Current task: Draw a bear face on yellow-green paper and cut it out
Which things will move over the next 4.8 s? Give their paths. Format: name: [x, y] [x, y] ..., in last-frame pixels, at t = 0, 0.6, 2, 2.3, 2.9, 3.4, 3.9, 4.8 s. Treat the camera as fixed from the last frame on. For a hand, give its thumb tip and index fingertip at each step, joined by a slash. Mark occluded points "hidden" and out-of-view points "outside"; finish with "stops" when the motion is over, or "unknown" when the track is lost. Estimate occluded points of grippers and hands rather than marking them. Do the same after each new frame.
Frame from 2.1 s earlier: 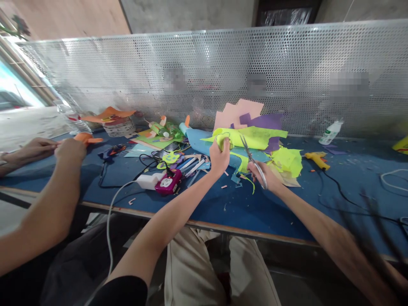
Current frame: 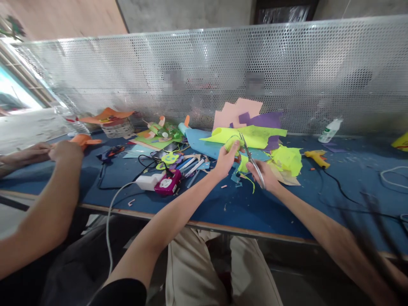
left hand: [241, 140]/[241, 148] [245, 145]/[243, 157] [243, 146]/[237, 156] [244, 147]/[238, 160] [244, 147]/[238, 160] [241, 147]/[237, 155] [240, 154]/[236, 162] [245, 150]/[240, 163]

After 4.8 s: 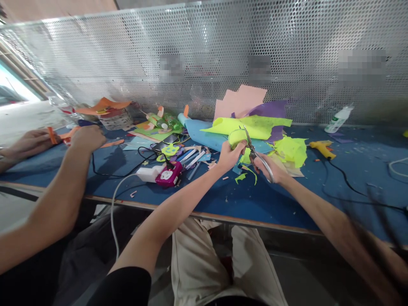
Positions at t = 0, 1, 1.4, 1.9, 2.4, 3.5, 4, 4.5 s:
metal scissors: [254, 152] [254, 153] [254, 153] [254, 152] hidden [281, 137] [254, 152] [254, 152]
small yellow-green paper piece with bear drawing: [237, 138] [236, 136] [238, 137] [235, 135] [230, 132] [241, 141] [235, 135] [236, 140]
left hand: [247, 140]/[242, 155] [246, 139]/[242, 153] [246, 141]/[241, 154] [245, 136]/[242, 150] [240, 132]/[241, 138] [249, 143]/[245, 155] [246, 137]/[245, 144] [246, 143]/[241, 154]

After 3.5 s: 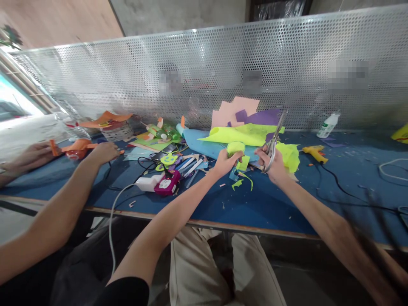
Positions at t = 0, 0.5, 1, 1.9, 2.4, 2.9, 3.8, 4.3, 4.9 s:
metal scissors: [273, 144] [249, 159] [248, 159] [249, 159] [249, 159] [249, 159] [249, 159] [258, 153] [262, 149]
left hand: [243, 151]/[241, 162] [240, 145]/[240, 151] [241, 150]/[236, 161] [242, 147]/[238, 154] [240, 148]/[237, 153] [240, 146]/[236, 154] [241, 150]/[237, 155] [245, 151]/[239, 154] [249, 154]/[243, 159]
right hand: [256, 149]/[263, 153] [242, 165]/[250, 168] [244, 166]/[250, 172] [244, 165]/[250, 170] [246, 166]/[251, 172] [244, 167]/[250, 171] [244, 169]/[251, 172] [248, 157]/[254, 164] [250, 155]/[257, 155]

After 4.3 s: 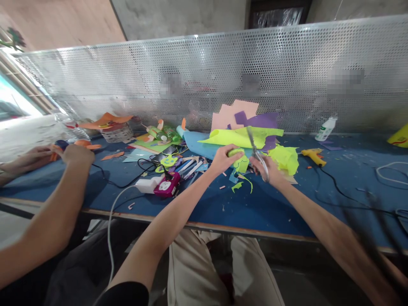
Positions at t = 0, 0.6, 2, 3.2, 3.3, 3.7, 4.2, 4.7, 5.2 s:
metal scissors: [258, 156] [262, 151] [250, 161] stops
right hand: [248, 160]/[254, 166] [250, 158]/[257, 157] [243, 167]/[249, 171] [241, 170]/[247, 172] [242, 169]/[248, 173] [245, 167]/[249, 175] [243, 169]/[249, 173] [243, 169]/[251, 174] [246, 167]/[252, 176]

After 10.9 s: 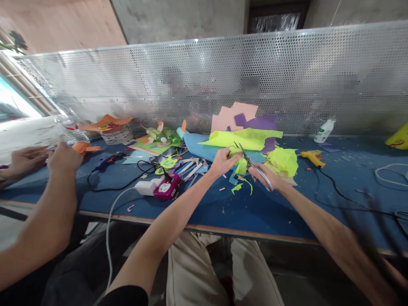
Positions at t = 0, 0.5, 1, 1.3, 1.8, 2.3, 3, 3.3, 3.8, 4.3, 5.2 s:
metal scissors: [251, 163] [250, 163] [251, 163] [252, 164] [251, 164] [252, 166] [266, 151] [261, 151] [266, 150] stops
small yellow-green paper piece with bear drawing: [235, 151] [235, 153] [234, 152] [236, 154] [236, 154] [237, 156] [239, 159] [242, 163] [241, 164] [242, 163] [239, 163]
left hand: [243, 154]/[232, 161] [243, 154]/[233, 161] [243, 154]/[234, 161] [243, 155]/[232, 162] [243, 157]/[231, 163] [243, 160]/[227, 164] [250, 163]/[237, 162] [251, 167]/[235, 168] [247, 172]/[234, 173] [243, 172]/[235, 169] [246, 164]/[244, 168]
right hand: [245, 171]/[252, 175] [245, 172]/[253, 175] [245, 170]/[254, 176] [247, 171]/[253, 176] [247, 170]/[255, 176] [247, 173]/[249, 176] [252, 157]/[256, 159] [247, 162]/[255, 158] [252, 155]/[257, 158] stops

